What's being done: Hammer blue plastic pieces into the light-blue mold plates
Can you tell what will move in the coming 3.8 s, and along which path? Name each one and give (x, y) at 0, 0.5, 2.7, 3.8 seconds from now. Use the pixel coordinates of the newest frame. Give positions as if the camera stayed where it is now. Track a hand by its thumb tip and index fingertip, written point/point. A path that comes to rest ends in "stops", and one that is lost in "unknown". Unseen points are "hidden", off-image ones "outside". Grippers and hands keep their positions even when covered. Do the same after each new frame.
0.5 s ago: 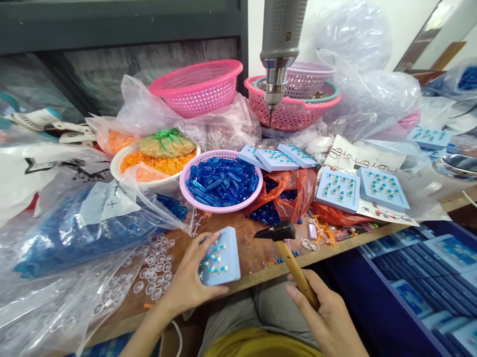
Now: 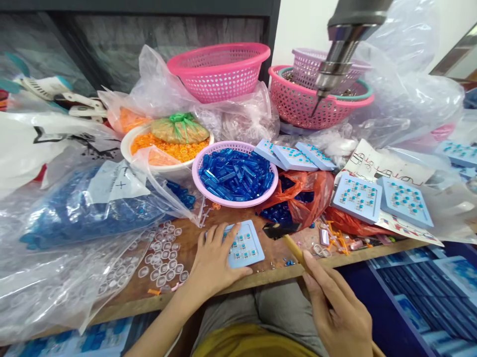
wooden-handled hammer: (300, 255) (283, 253) hidden (249, 242)
left hand: (245, 268)/(239, 226) (246, 268)/(240, 226) (222, 232)/(226, 231) (172, 239)/(176, 237)
right hand: (307, 279)/(299, 254) (298, 273)/(284, 252) unknown

